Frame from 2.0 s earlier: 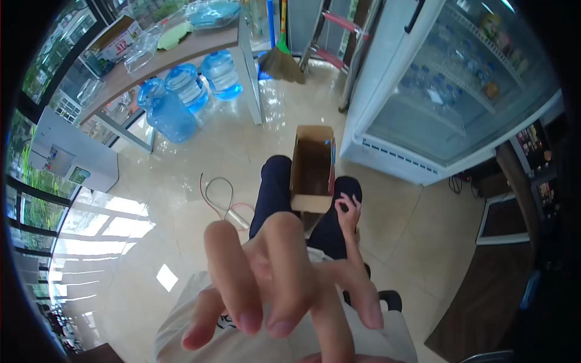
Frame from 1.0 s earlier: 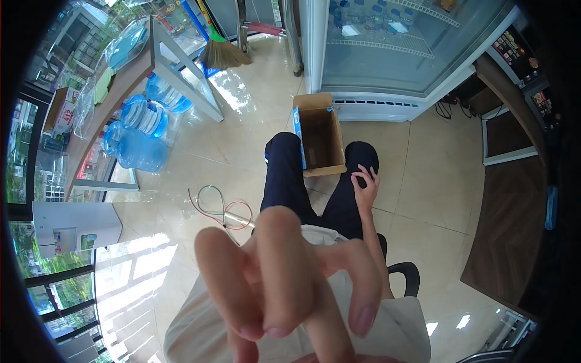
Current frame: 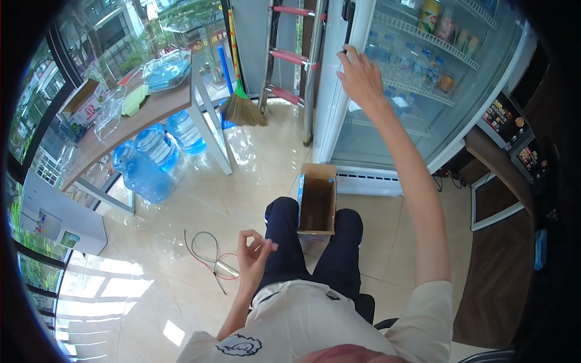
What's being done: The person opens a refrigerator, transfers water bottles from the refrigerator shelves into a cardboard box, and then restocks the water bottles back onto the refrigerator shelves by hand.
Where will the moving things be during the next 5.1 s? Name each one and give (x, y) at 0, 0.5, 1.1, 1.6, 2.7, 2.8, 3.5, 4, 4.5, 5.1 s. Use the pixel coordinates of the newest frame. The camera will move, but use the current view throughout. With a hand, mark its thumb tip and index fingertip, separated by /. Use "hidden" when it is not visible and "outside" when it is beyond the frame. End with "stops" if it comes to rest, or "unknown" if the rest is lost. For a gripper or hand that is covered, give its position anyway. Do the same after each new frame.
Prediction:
glass refrigerator door: (418, 95) (411, 98) (407, 110) (432, 149) (471, 205) (471, 209) (467, 223) stops
open cardboard box: (318, 201) (318, 201) (318, 201) (318, 201) (318, 201) (318, 201) (318, 201) (333, 195) (345, 202) (347, 198)
left hand: (270, 243)/(260, 238) (240, 262)/(235, 259) (251, 283)/(232, 274) (271, 283)/(252, 269) (312, 250)/(301, 238) (321, 249)/(309, 233) (326, 232)/(313, 217) (314, 225)/(309, 220) (305, 208)/(297, 202) (284, 182)/(270, 171)
right hand: (346, 71)/(344, 57) (341, 58)/(335, 48) (343, 54)/(341, 45) (398, 177)/(395, 170) (415, 262)/(433, 271) (413, 263)/(431, 273) (359, 238)/(370, 230) (343, 229)/(341, 224) (365, 230)/(361, 216) (392, 115)/(398, 104)

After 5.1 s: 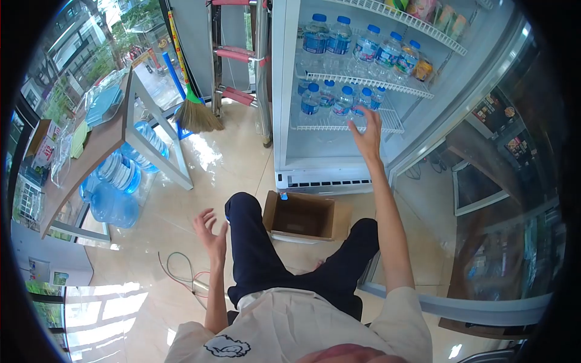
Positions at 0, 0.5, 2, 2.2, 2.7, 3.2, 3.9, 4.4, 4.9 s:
small blue-capped water bottle: (342, 103) (344, 106) (314, 234) hidden hidden hidden hidden hidden hidden
small blue-capped water bottle: (310, 101) (310, 101) (309, 134) (307, 196) (298, 226) (297, 233) (300, 232) hidden hidden
left hand: (227, 220)/(210, 211) (243, 221)/(234, 215) (313, 140)/(309, 132) (303, 199)/(299, 192) (299, 231)/(301, 219) (291, 237)/(289, 234) (294, 227)/(291, 224) (325, 155)/(317, 144) (337, 103)/(328, 85)
right hand: (353, 121)/(360, 107) (343, 101)/(352, 93) (317, 236)/(315, 232) (311, 236)/(311, 233) (308, 241)/(311, 239) (342, 245)/(341, 243) (343, 241)/(342, 239) (360, 154)/(374, 149) (355, 103)/(370, 91)

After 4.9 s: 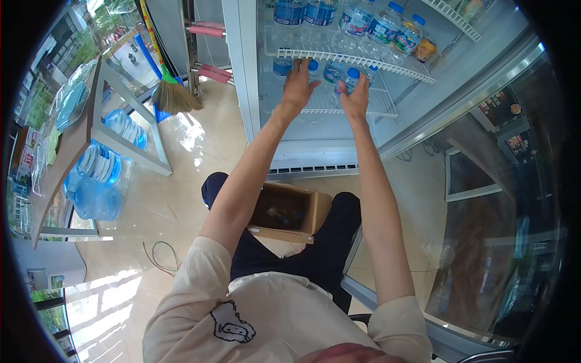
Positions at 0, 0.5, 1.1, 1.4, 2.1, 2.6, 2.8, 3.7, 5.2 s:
small blue-capped water bottle: (310, 74) (304, 108) (278, 216) (277, 218) (273, 223) hidden hidden hidden hidden
small blue-capped water bottle: (348, 84) (355, 111) (295, 214) (291, 221) (292, 224) hidden hidden hidden hidden
small blue-capped water bottle: (282, 65) (282, 65) (282, 65) (282, 65) (282, 65) (282, 65) (282, 65) (294, 80) (272, 219)
small blue-capped water bottle: (332, 72) (332, 72) (332, 72) (332, 72) (332, 72) (332, 72) (332, 72) (322, 80) (289, 221)
left hand: (318, 83)/(308, 62) (315, 119)/(297, 91) (282, 220)/(280, 205) (279, 221)/(283, 215) (276, 231)/(276, 229) (293, 174)/(288, 174) (302, 107)/(294, 97) (295, 86)/(304, 73) (263, 217)/(266, 216)
right hand: (341, 83)/(359, 70) (345, 117)/(366, 105) (289, 215)/(294, 205) (289, 224)/(290, 211) (291, 229)/(293, 219) (312, 183)/(312, 180) (357, 104)/(368, 100) (323, 81)/(321, 72) (284, 222)/(287, 219)

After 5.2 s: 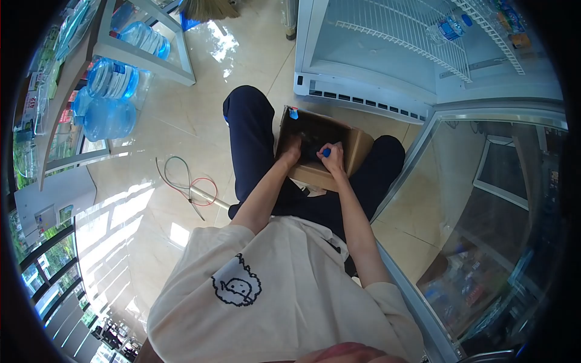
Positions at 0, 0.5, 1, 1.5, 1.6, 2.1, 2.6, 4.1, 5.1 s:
blue-capped water bottle: hidden hidden hidden hidden hidden hidden outside (304, 146) (303, 143)
blue-capped water bottle: hidden hidden hidden hidden hidden hidden outside (318, 156) (317, 154)
left hand: (295, 143)/(298, 142) (298, 148)/(299, 145) (303, 148)/(300, 141) (357, 109)/(346, 110) (388, 55)/(382, 55) unknown
right hand: (318, 154)/(322, 151) (317, 153)/(317, 149) (318, 159)/(318, 155) (408, 91)/(408, 90) (453, 49)/(455, 47) unknown

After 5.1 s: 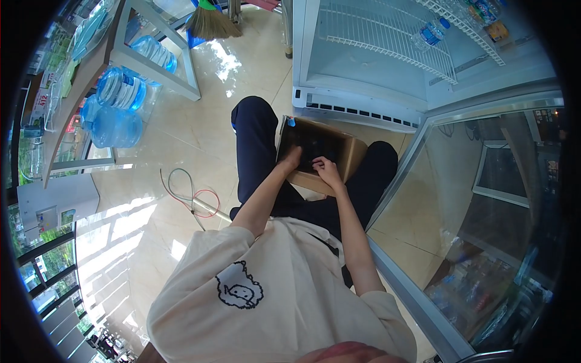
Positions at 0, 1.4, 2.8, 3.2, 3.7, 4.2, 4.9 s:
blue-capped water bottle: hidden outside (309, 159) (307, 162) (314, 162) (320, 163) (320, 164)
blue-capped water bottle: hidden (472, 4) (324, 166) (320, 164) hidden hidden hidden
blue-capped water bottle: (484, 9) (484, 9) (484, 9) (484, 9) (484, 9) (487, 8) (364, 197)
left hand: (295, 156)/(299, 153) outside (303, 168)/(306, 148) (300, 165)/(302, 159) (314, 154)/(309, 153) (320, 152)/(314, 153) (429, 61)/(444, 44)
right hand: (315, 164)/(314, 160) outside (322, 169)/(322, 160) (320, 165)/(320, 161) (452, 68)/(465, 74) (469, 2)/(497, 13) (353, 198)/(374, 195)

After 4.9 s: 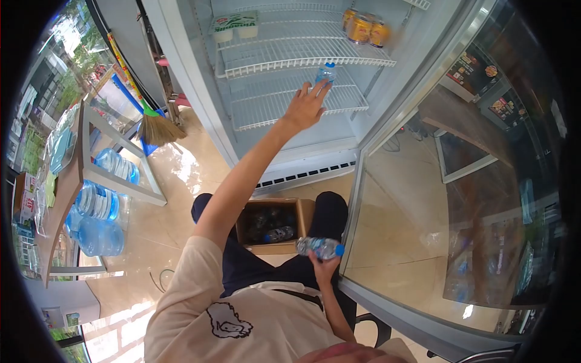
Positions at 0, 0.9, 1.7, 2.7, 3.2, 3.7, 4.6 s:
open cardboard box: (272, 225) (272, 225) (272, 225) (272, 225) (270, 227) (257, 233) (219, 248)
small blue-capped water bottle: (324, 78) hidden (258, 190) (265, 231) hidden hidden hidden
blue-capped water bottle: (320, 248) (316, 251) (309, 240) (277, 233) hidden hidden hidden
left hand: (323, 109)/(329, 86) (331, 80)/(335, 66) (250, 200)/(242, 192) (257, 238)/(255, 227) (263, 243)/(251, 235) (255, 247)/(234, 239) (213, 262)/(209, 260)
right hand: (309, 252)/(327, 242) (309, 257)/(322, 244) (297, 243)/(312, 231) (279, 237)/(277, 234) (277, 243)/(275, 241) (264, 248)/(263, 246) (228, 261)/(227, 260)

